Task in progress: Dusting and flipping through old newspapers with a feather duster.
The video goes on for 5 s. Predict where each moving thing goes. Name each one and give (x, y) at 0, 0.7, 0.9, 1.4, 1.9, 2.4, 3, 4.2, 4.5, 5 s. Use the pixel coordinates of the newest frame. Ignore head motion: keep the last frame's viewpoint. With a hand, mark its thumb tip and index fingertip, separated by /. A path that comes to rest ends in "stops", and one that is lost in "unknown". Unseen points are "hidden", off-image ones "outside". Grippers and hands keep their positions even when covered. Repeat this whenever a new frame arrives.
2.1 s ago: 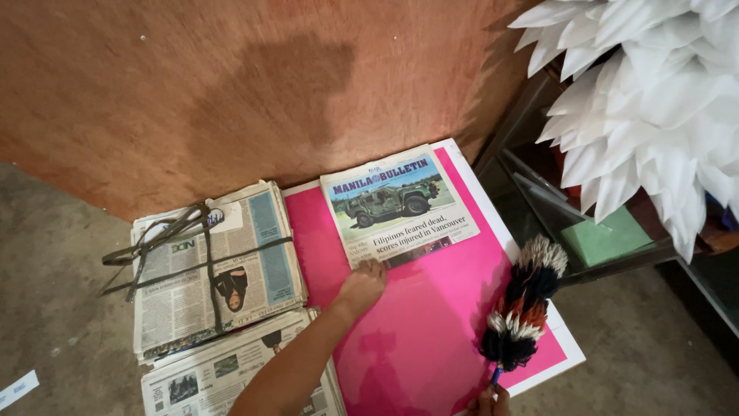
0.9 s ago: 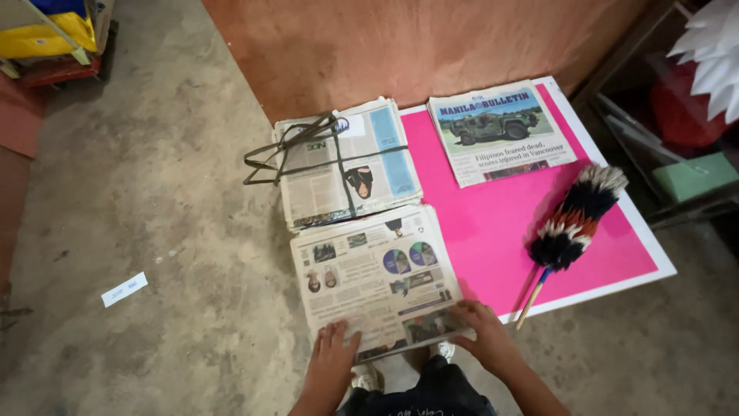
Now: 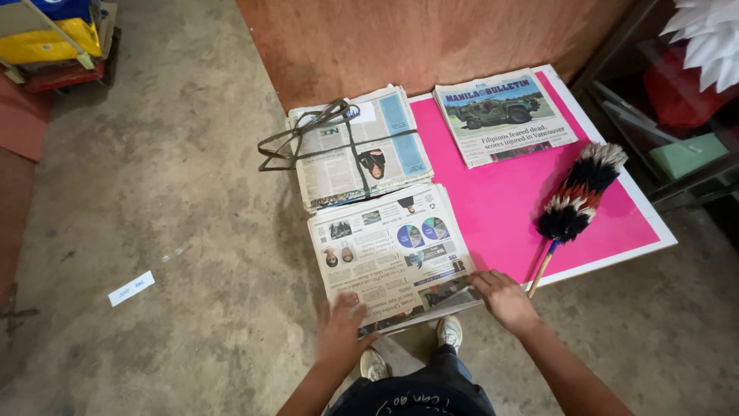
Sunday Bulletin newspaper: (393, 263) (390, 256) (388, 243) (381, 212) (391, 241) (396, 245) (400, 248) (414, 205) (477, 106) (518, 251)
left hand: (380, 336)/(363, 307) (369, 313)/(378, 291) (371, 284)/(383, 272) (376, 278)/(375, 269) (335, 279)/(320, 265) (328, 281)/(325, 274) (334, 285)/(330, 269) (296, 211)/(297, 205) (384, 294)/(389, 268) (469, 336)/(471, 334)
right hand: (480, 289)/(473, 277) (467, 277)/(465, 278) (481, 249)/(491, 225) (439, 249)/(439, 235) (452, 260)/(456, 240) (457, 258)/(465, 251) (467, 261)/(472, 245) (492, 228)/(492, 222) (531, 183)/(534, 163) (524, 191)/(522, 175)

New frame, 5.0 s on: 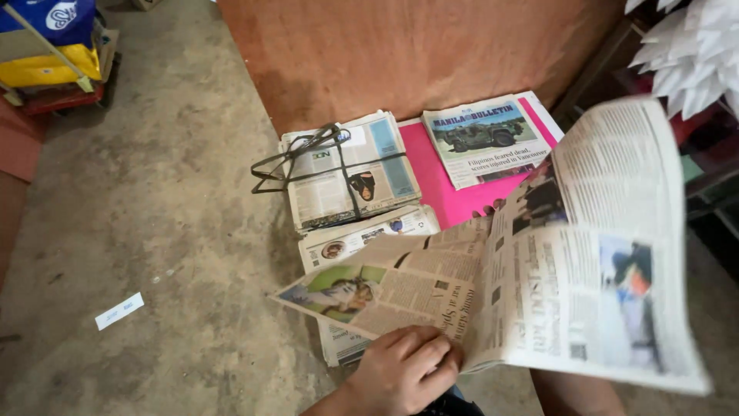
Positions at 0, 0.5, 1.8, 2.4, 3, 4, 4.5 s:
Sunday Bulletin newspaper: (502, 272) (491, 278) (413, 259) (414, 260) (434, 243) (418, 241) (505, 254)
left hand: (454, 353)/(456, 351) (460, 354)/(458, 349) (387, 269)/(388, 254) (386, 274)/(387, 261) (385, 271)/(392, 236) (332, 261)/(308, 226) (409, 295)/(404, 291)
right hand: (508, 214)/(506, 199) (509, 214)/(501, 202) (466, 197)/(492, 144) (466, 192)/(476, 184) (479, 231)/(487, 234) (611, 361)/(610, 359) (593, 234)/(620, 240)

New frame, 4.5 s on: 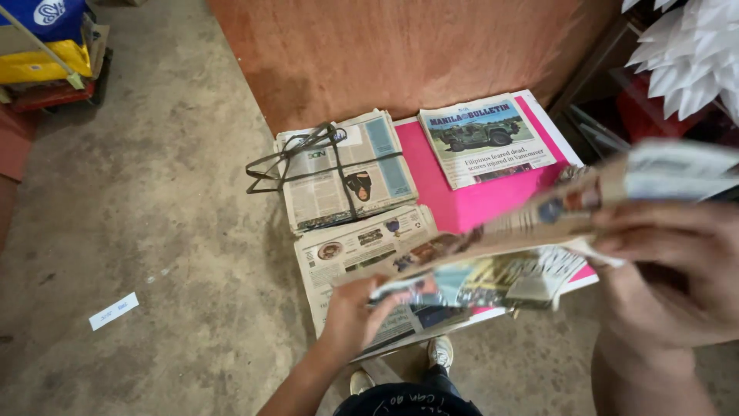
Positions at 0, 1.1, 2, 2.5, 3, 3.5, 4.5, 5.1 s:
black, red and white feather duster: hidden (559, 230) (440, 177) (407, 237) (378, 298) (377, 322) (423, 231) (390, 221)
Sunday Bulletin newspaper: (497, 254) (374, 247) (375, 246) (376, 246) (382, 246) (384, 240) (366, 242) (381, 244)
left hand: (402, 295)/(397, 291) (320, 248)/(314, 256) (319, 255)/(310, 257) (320, 264)/(314, 264) (314, 264)/(312, 261) (312, 265)/(311, 257) (304, 267)/(296, 265) (425, 356)/(425, 321)
right hand: (583, 234)/(609, 240) (523, 284)/(528, 286) (458, 246)/(459, 232) (456, 321)/(447, 299) (451, 389)/(440, 354) (476, 414)/(455, 377) (474, 322)/(460, 293) (456, 306)/(439, 298)

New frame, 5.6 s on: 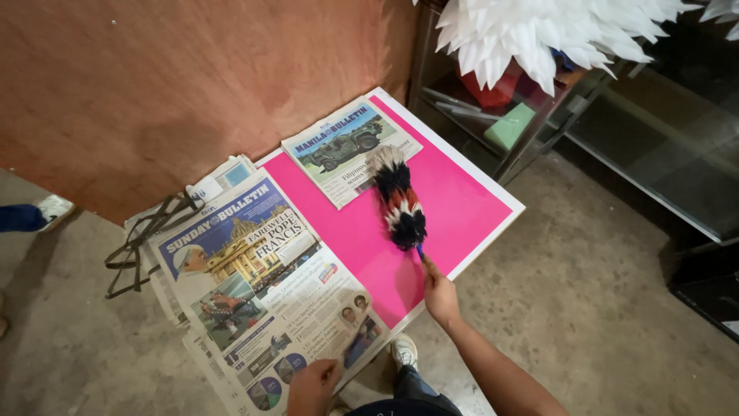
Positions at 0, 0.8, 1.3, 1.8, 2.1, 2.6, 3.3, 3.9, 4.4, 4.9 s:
black, red and white feather duster: (400, 202) (346, 206) (331, 204) (347, 193) (356, 191) (359, 181) (388, 168) (230, 236) (237, 344) (276, 396)
Sunday Bulletin newspaper: (263, 289) (270, 293) (272, 304) (233, 318) (224, 324) (235, 320) (283, 290) (283, 285) (284, 294) (284, 286)
left hand: (339, 371)/(334, 368) (295, 358)/(280, 348) (190, 386)/(204, 388) outside outside outside/(123, 415) (169, 385)/(172, 398) (155, 382)/(155, 388) (155, 383)/(154, 387) (156, 378)/(154, 381)
right hand: (427, 275)/(426, 257) (371, 291)/(380, 286) (364, 291)/(373, 286) (373, 283)/(382, 279) (380, 280)/(388, 275) (393, 268)/(403, 264) (425, 239)/(431, 243) (315, 276)/(299, 262) (336, 367)/(319, 347) (396, 411)/(368, 386)

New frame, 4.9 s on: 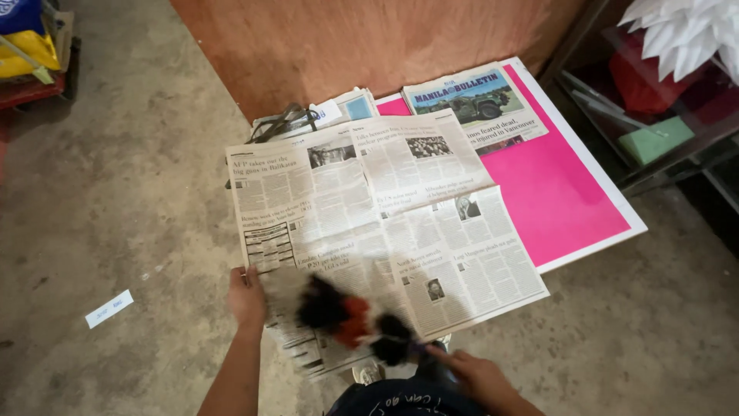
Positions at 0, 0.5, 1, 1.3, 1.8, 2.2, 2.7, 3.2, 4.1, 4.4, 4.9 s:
black, red and white feather duster: (350, 321) (515, 235) (449, 193) (422, 158) (506, 171) (551, 177) stops
left hand: (252, 268)/(248, 271) (264, 268)/(242, 257) (408, 292)/(392, 259) (407, 292)/(388, 255) (401, 295)/(384, 257) (444, 338)/(443, 305) (453, 343)/(457, 303) (457, 347)/(459, 302) (376, 206)/(367, 202) (282, 244)/(270, 254) (268, 291)/(252, 293)
right hand: (450, 379)/(431, 347) (533, 343)/(540, 315) (487, 287)/(487, 254) (468, 246)/(456, 241) (525, 247)/(526, 225) (549, 254)/(553, 231) (517, 283)/(527, 274) (531, 279)/(533, 270) (374, 296)/(373, 292) (377, 238)/(379, 219) (390, 255)/(394, 233)

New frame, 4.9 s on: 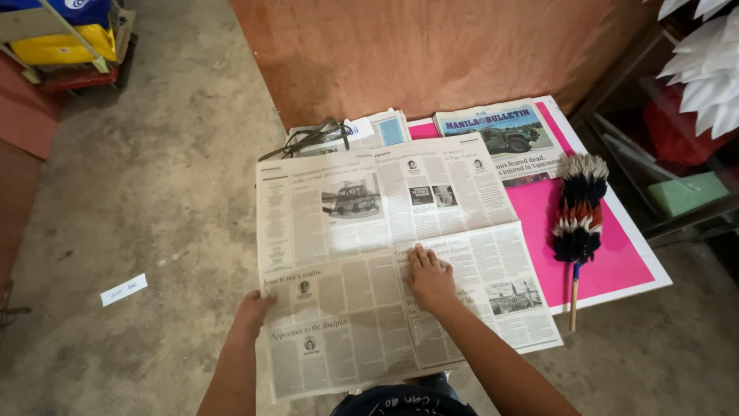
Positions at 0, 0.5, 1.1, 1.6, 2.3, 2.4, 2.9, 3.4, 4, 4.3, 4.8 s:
black, red and white feather duster: (578, 215) (578, 215) (578, 215) (577, 214) (377, 194) (330, 229) (472, 185) (374, 217) (458, 228) (403, 242) (552, 234)
Sunday Bulletin newspaper: (395, 252) (394, 255) (394, 258) (415, 252) (417, 250) (416, 250) (417, 251) (412, 244) (438, 252) (440, 253) (427, 254)
left hand: (278, 295)/(262, 295) (272, 263)/(258, 271) (277, 267)/(270, 272) (294, 253)/(285, 259) (297, 252)/(289, 253) (296, 251)/(289, 254) (295, 251)/(288, 254) (292, 252)/(285, 256) (295, 254)/(294, 257) (314, 255)/(308, 255) (295, 255)/(292, 258)
right hand: (404, 276)/(410, 254) (495, 233)/(520, 228) (509, 242)/(517, 244) (555, 282)/(581, 292) (443, 287)/(429, 279) (408, 292)/(390, 277) (496, 262)/(487, 242) (434, 298)/(418, 293) (498, 330)/(492, 300) (470, 326)/(457, 302) (548, 341)/(554, 312)

